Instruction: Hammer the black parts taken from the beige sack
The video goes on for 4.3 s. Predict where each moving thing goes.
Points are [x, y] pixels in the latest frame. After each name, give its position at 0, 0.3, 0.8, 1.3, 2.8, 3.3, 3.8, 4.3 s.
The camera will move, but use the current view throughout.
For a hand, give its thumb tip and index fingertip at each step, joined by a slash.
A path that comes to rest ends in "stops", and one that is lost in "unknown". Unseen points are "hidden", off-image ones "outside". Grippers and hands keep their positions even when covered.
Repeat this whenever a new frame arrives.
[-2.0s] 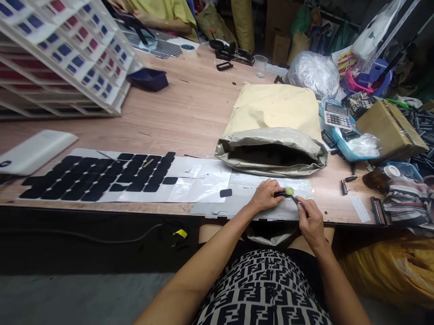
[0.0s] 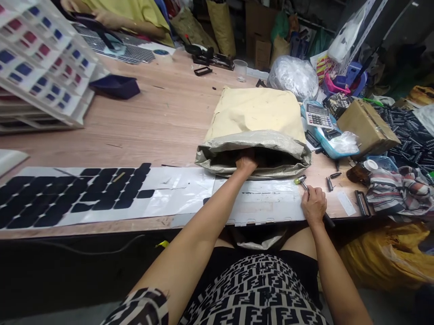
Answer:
small hammer with yellow tip: [307, 190] [306, 190] [308, 191] [288, 202] [309, 187] stops
black plastic part: hidden [263, 176] [273, 195] [272, 194] hidden hidden hidden hidden
black plastic part: hidden hidden hidden hidden hidden [259, 160] [262, 164] [272, 193]
left hand: [258, 157]/[256, 155] [265, 176]/[265, 174] [270, 197]/[271, 193] [271, 198]/[272, 193] [256, 241]/[258, 237] [263, 165]/[260, 166] [264, 168]/[262, 165] [274, 197]/[272, 192]
right hand: [307, 193]/[307, 187] [307, 193]/[307, 187] [308, 194]/[306, 186] [290, 205]/[285, 196] [308, 189]/[309, 183] stops

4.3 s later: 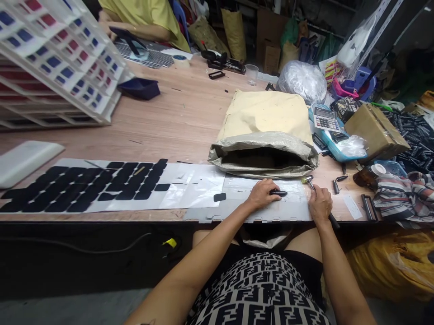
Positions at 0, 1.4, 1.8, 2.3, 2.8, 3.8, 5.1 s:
black plastic part: [278, 193] [278, 193] [279, 225] hidden hidden hidden hidden
left hand: [280, 197]/[278, 192] [280, 196]/[278, 194] [280, 225]/[279, 220] [278, 188]/[277, 184] unknown

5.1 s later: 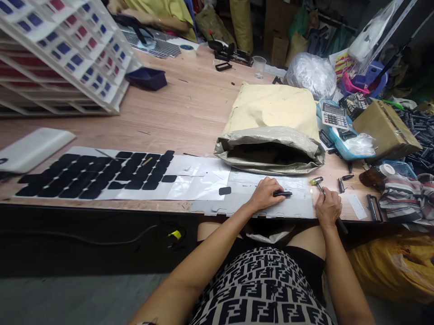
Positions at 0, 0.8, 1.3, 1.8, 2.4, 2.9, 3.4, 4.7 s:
small hammer with yellow tip: [321, 191] [321, 192] [322, 193] [320, 193] [298, 200] [314, 192] [320, 192] [319, 193]
black plastic part: hidden [275, 162] [280, 165] [284, 191] [283, 190] [284, 191] [286, 228] hidden
left hand: [283, 198]/[283, 194] [279, 166]/[278, 164] [278, 170]/[275, 167] [282, 193]/[283, 189] [283, 193]/[284, 189] [283, 194]/[284, 188] [281, 229]/[285, 226] [283, 164]/[280, 161]
right hand: [323, 195]/[323, 189] [322, 195]/[323, 189] [322, 196]/[322, 190] [322, 197]/[320, 190] [300, 204]/[296, 197] [316, 196]/[314, 190] [320, 195]/[320, 188] [320, 196]/[320, 190]

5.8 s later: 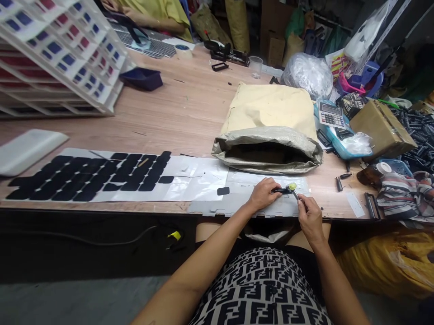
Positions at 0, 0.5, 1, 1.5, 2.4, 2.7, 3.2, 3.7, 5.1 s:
small hammer with yellow tip: [298, 199] [305, 190] [320, 188] [321, 188] [321, 188] [320, 188] [317, 190] [297, 199] [320, 182]
black plastic part: [281, 190] [283, 190] [285, 199] hidden hidden hidden hidden hidden hidden
left hand: [280, 193]/[281, 190] [280, 193]/[281, 189] [282, 204]/[283, 201] [261, 227]/[259, 229] [288, 159]/[284, 156] [283, 184]/[282, 180] [281, 194]/[281, 190] [281, 194]/[281, 190] [281, 185]/[274, 193]
right hand: [300, 200]/[296, 195] [308, 195]/[306, 189] [321, 189]/[321, 184] [321, 190]/[321, 184] [320, 191]/[321, 185] [320, 191]/[321, 185] [317, 194]/[316, 187] [300, 203]/[296, 197] [318, 182]/[318, 178]

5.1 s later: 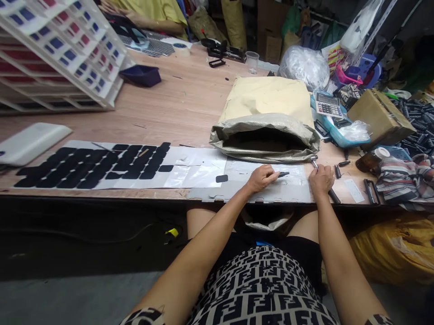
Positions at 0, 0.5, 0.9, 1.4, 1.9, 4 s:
black plastic part: [279, 175] [266, 214] hidden hidden hidden hidden
left hand: [278, 171]/[273, 180] [269, 218]/[267, 218] [263, 228]/[257, 233] [264, 226]/[260, 233] [255, 144]/[253, 141] [278, 185]/[279, 182]

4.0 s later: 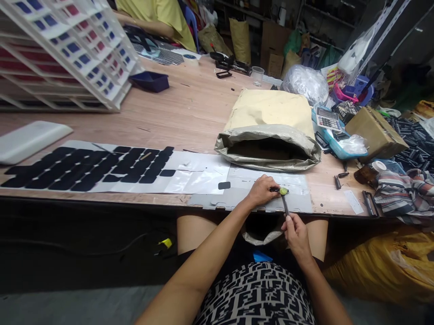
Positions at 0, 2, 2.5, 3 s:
left hand: [279, 194]/[280, 190] [251, 152]/[247, 151] [274, 196]/[276, 188] [274, 196]/[274, 191]

